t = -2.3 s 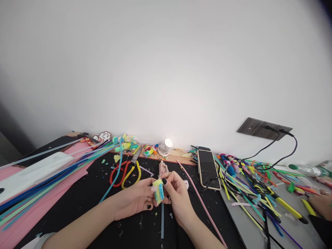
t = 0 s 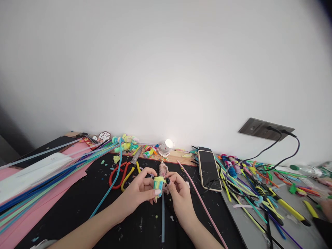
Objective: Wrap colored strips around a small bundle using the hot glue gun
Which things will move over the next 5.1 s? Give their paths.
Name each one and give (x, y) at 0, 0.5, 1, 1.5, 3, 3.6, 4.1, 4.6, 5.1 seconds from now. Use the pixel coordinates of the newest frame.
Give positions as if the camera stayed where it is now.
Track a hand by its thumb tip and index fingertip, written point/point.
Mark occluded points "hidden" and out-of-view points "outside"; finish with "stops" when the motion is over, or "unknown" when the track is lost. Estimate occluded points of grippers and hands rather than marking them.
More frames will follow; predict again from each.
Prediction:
left hand: (161, 189)/(157, 178) (159, 180)/(157, 177) (160, 184)/(157, 177) (162, 193)/(157, 176) (160, 187)/(157, 174) (160, 187)/(159, 175) (161, 188)/(160, 178) stops

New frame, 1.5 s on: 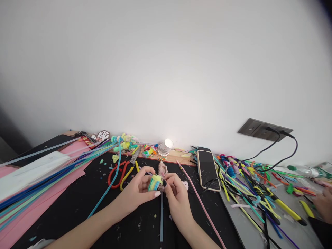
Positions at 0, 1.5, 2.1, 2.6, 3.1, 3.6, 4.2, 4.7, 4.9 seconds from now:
left hand: (160, 193)/(156, 176) (159, 187)/(156, 174) (159, 187)/(158, 175) (159, 188)/(159, 178) (160, 190)/(160, 182) (160, 190)/(160, 179) (153, 187)/(158, 177) (153, 185)/(159, 181) (152, 183)/(158, 179)
right hand: (166, 181)/(166, 190) (167, 182)/(165, 185) (168, 180)/(167, 185) (169, 180)/(168, 185) (167, 180)/(168, 185) (168, 181)/(167, 187) (163, 185)/(162, 191) (162, 188)/(161, 192) (161, 190)/(161, 192)

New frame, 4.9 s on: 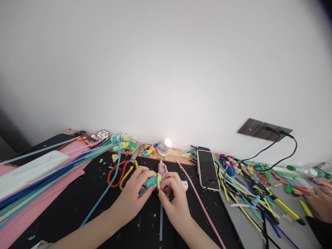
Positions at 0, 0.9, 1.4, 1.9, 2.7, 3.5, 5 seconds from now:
teal and yellow pipe cleaner bundle: (154, 182) (146, 169) (143, 166) stops
pink hot glue gun: (163, 173) (167, 174) (165, 180) stops
left hand: (152, 183)/(158, 178) (147, 169)/(146, 165) (144, 167)/(143, 163) stops
right hand: (161, 190)/(161, 191) (172, 181)/(170, 170) (167, 187)/(163, 180) stops

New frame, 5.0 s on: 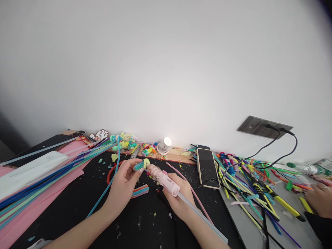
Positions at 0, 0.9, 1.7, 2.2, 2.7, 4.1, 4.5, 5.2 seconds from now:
teal and yellow pipe cleaner bundle: (142, 165) (142, 164) (142, 164) (139, 162) (146, 168) (154, 178) stops
left hand: (143, 167)/(142, 162) (144, 165)/(141, 161) (141, 164)/(141, 160) (139, 163)/(137, 159) (144, 172)/(147, 167) (150, 180)/(157, 176) (150, 180)/(157, 176) (149, 181)/(159, 177)
right hand: (165, 187)/(162, 181) (165, 186)/(163, 184) (165, 186)/(164, 186) (168, 182)/(165, 176) (172, 185)/(170, 174) (159, 186)/(163, 194) (161, 181)/(165, 188) (159, 182)/(164, 189)

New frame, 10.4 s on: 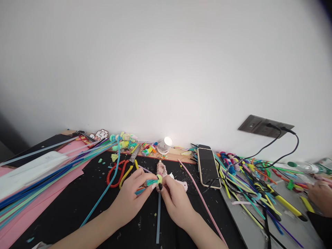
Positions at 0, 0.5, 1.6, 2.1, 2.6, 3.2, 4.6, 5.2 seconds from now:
left hand: (152, 183)/(158, 181) (153, 183)/(158, 182) (152, 183)/(159, 181) (153, 183)/(158, 182) (153, 183)/(158, 182) (153, 183)/(158, 182) (154, 183)/(159, 180) (153, 174)/(155, 171)
right hand: (164, 187)/(163, 193) (164, 188)/(163, 193) (163, 187)/(163, 194) (163, 187)/(164, 194) (163, 188)/(164, 194) (164, 187)/(164, 194) (164, 189)/(165, 195) (171, 186)/(166, 176)

